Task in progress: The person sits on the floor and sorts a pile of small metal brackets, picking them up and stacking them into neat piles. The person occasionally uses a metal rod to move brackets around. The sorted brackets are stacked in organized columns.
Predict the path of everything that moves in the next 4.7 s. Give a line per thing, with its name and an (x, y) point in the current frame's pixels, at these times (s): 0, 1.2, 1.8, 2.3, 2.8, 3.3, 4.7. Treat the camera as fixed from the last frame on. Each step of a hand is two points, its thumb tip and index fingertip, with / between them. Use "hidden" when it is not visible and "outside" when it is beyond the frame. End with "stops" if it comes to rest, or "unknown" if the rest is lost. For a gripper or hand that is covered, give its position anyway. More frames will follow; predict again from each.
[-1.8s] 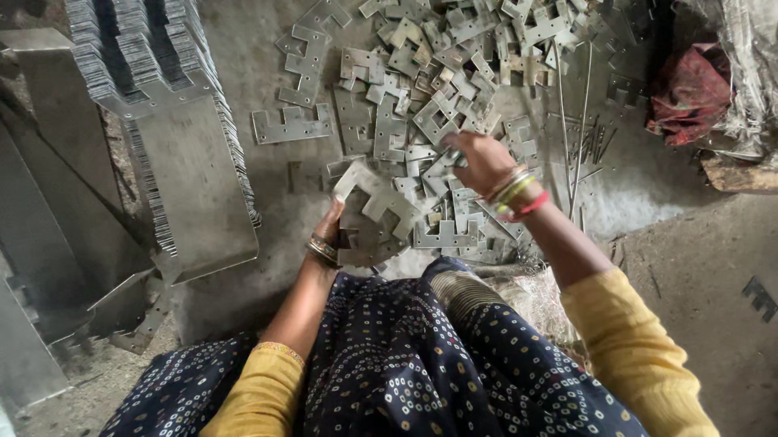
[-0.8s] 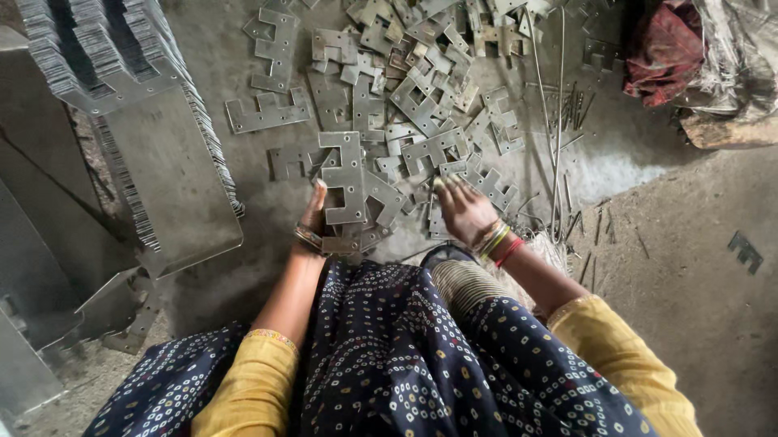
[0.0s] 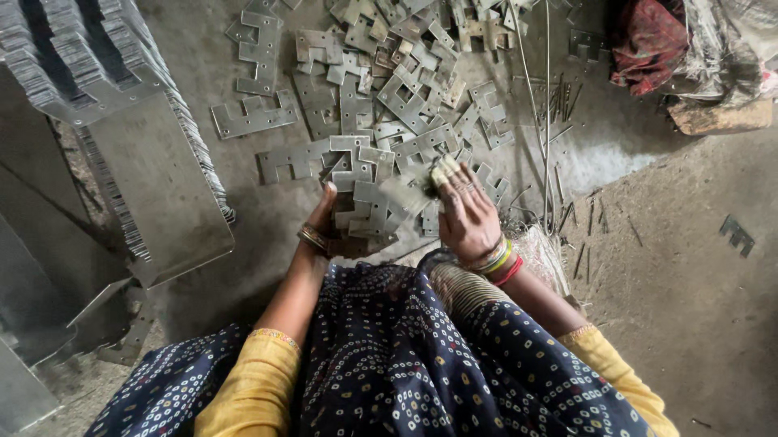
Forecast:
bunch of notched metal brackets: (365, 200) (340, 199) (327, 211) (228, 181) (134, 146) (99, 141) hidden
left hand: (326, 187)/(362, 186) (299, 201)/(333, 187) (289, 208)/(322, 195) (208, 171)/(231, 148) (137, 161)/(103, 84) outside (303, 161)/(305, 155)
right hand: (455, 195)/(453, 169) (425, 158)/(423, 136) (408, 132)/(406, 108) (250, 161)/(205, 75) (162, 163)/(136, 61) (145, 183)/(134, 80) (442, 76)/(465, 73)

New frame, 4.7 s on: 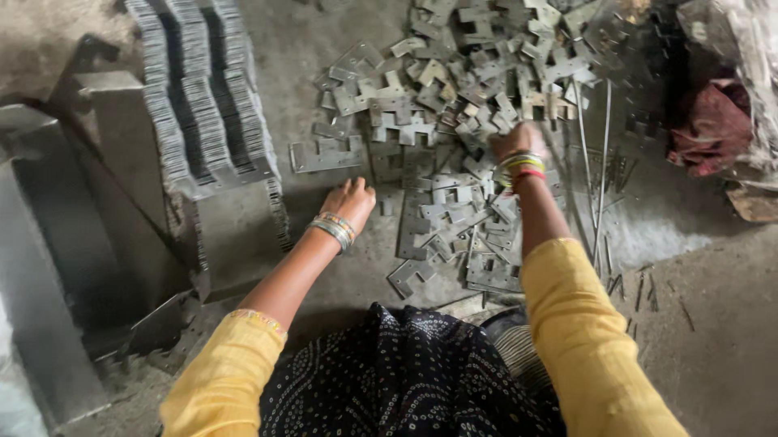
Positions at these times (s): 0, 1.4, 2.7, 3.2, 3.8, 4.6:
bunch of notched metal brackets: hidden (380, 162) (419, 161) (436, 178) (401, 189) (423, 200)
left hand: (362, 202)/(364, 197) (386, 169)/(372, 147) (420, 171)/(413, 146) (431, 170)/(427, 151) (377, 157)/(382, 160) (409, 167)/(415, 173)
right hand: (494, 139)/(516, 137) (413, 235)/(394, 217) (447, 204)/(449, 184) (455, 200)/(458, 181) (469, 195)/(460, 178) (511, 185)/(520, 170)

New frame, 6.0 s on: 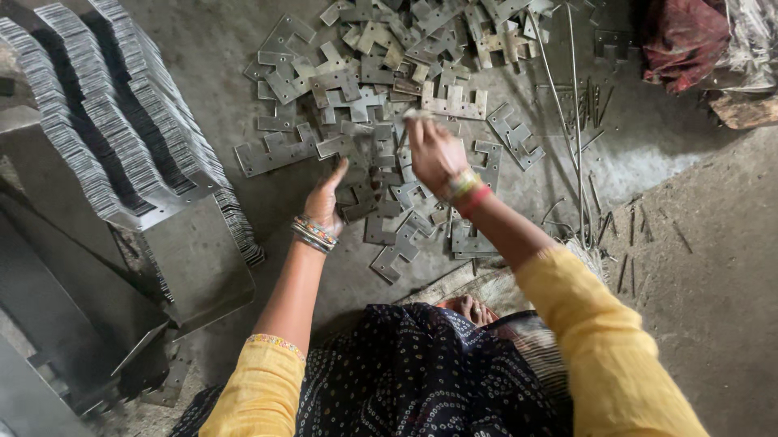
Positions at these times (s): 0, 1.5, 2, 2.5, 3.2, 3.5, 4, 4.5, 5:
bunch of notched metal brackets: (365, 188) (362, 188) (379, 193) (374, 192) (364, 195) (363, 197) (361, 192) (341, 202) (332, 195)
notched metal bracket: (477, 240) (477, 240) (477, 240) (477, 240) (492, 146) (497, 144) (373, 183) hidden hidden
notched metal bracket: (517, 136) (506, 125) hidden hidden hidden hidden hidden hidden hidden
left hand: (340, 159)/(353, 156) (360, 176)/(364, 175) (352, 163)/(374, 165) (334, 167)/(352, 161) (354, 184)/(362, 181) (357, 187)/(363, 183) (333, 175)/(362, 171) (322, 186)/(330, 173) (311, 181)/(329, 173)
right hand: (421, 139)/(418, 122) (514, 143)/(527, 114) (476, 154)/(494, 124) (462, 185)/(466, 165) (502, 165)/(513, 152) (519, 138)/(515, 125) (414, 167)/(399, 151) (359, 174)/(359, 162) (370, 163)/(363, 153)

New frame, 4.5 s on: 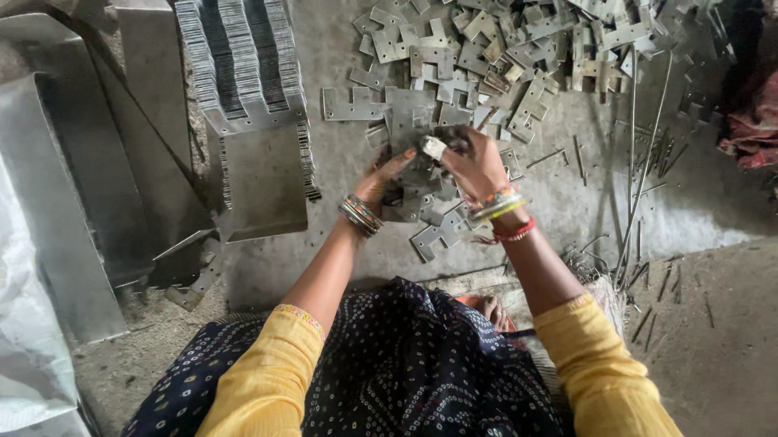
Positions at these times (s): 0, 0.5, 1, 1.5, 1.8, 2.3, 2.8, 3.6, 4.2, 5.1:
bunch of notched metal brackets: (413, 176) (408, 166) (402, 164) (400, 164) (412, 196) (381, 171) (383, 181) (400, 190) (397, 189) (389, 184)
left hand: (406, 154)/(410, 146) (397, 146)/(410, 145) (375, 134)/(404, 140) (372, 130)/(390, 129) (386, 153)/(395, 144) (349, 146)/(340, 128) (361, 153)/(379, 154) (393, 171)/(402, 170) (385, 164)/(389, 155) (373, 153)/(402, 164)
right hand: (442, 154)/(444, 143) (455, 148)/(451, 136) (462, 146)/(458, 135) (452, 165)/(429, 160) (454, 147)/(438, 132) (445, 202)/(438, 187) (472, 169)/(462, 167) (533, 163)/(530, 155) (480, 204)/(482, 177) (493, 99)/(499, 68)

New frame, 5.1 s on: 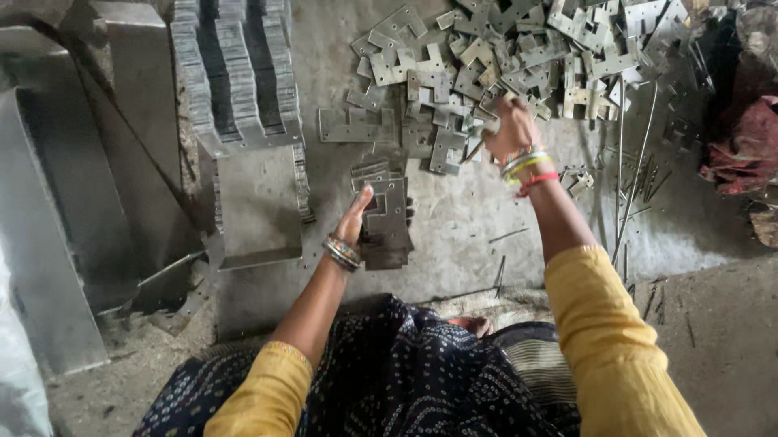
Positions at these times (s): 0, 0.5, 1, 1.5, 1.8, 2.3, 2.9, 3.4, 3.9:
left hand: (368, 185)/(396, 196) (357, 184)/(387, 187) (376, 199)/(391, 194) (389, 203)/(400, 200) (385, 200)/(398, 201) (388, 204)/(401, 205) (378, 195)/(401, 203) (369, 193)/(379, 192) (378, 191)/(398, 194)
right hand: (487, 134)/(493, 104) (525, 68)/(519, 42) (513, 101)/(508, 67) (503, 178)/(490, 151) (510, 191)/(525, 177) (496, 163)/(507, 154) (461, 188)/(477, 167) (494, 202)/(515, 179) (507, 202)/(506, 182)

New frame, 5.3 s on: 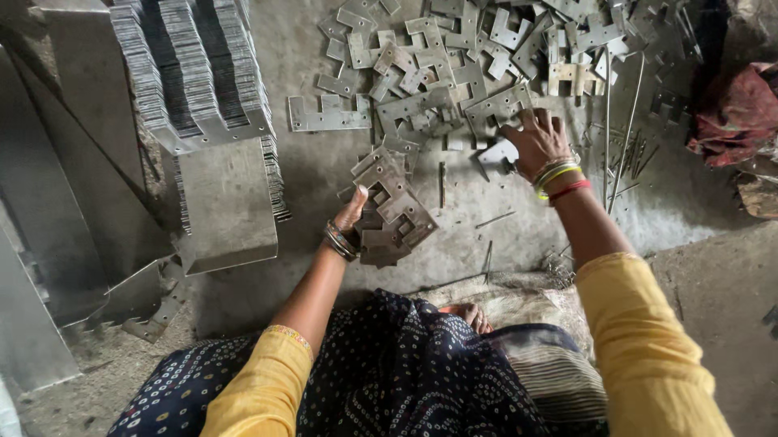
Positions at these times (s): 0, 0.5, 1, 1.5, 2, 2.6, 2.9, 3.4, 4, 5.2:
bunch of notched metal brackets: (389, 212) (394, 204) (327, 132) (262, 201) (219, 150) (221, 152) (219, 154) (224, 146) (213, 145) (213, 145)
notched metal bracket: hidden hidden hidden hidden hidden hidden hidden hidden (281, 162) (232, 196)
left hand: (360, 187)/(389, 191) (365, 186)/(391, 188) (327, 171)/(324, 113) (286, 192)/(273, 143) (145, 151)/(155, 134) (101, 143)/(153, 109) (92, 142)/(130, 102) (107, 131)/(131, 104) (165, 147)/(160, 157) (185, 170)/(164, 175)
right hand: (520, 150)/(501, 134) (447, 193)/(439, 180) (381, 129)/(384, 105) (287, 210)/(289, 150) (242, 187)/(286, 100) (239, 181)/(282, 85) (241, 187)/(279, 87) (249, 176)/(287, 91) (256, 172)/(283, 114) (270, 197)/(276, 185)

